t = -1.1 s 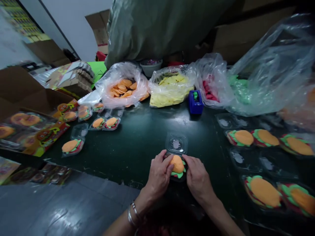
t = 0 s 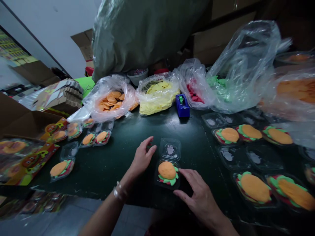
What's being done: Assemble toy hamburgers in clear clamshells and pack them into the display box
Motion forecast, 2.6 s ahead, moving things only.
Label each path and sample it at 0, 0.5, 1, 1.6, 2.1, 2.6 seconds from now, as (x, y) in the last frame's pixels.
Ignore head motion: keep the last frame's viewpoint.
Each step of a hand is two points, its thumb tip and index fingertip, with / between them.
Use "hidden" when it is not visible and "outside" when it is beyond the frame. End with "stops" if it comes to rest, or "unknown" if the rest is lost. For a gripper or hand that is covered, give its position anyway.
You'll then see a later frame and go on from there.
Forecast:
clear clamshell with toy hamburger: (167, 172) (168, 172) (172, 175) (172, 177) (174, 176) (173, 174)
left hand: (157, 148)/(156, 139) (168, 145)/(168, 143) (167, 146)/(166, 144) (162, 147)/(165, 143) (165, 194)/(178, 182) (172, 190)/(171, 165)
right hand: (178, 189)/(178, 170) (172, 187)/(174, 167) (172, 180)/(176, 168) (180, 189)/(179, 168) (177, 187)/(182, 162) (181, 186)/(174, 166)

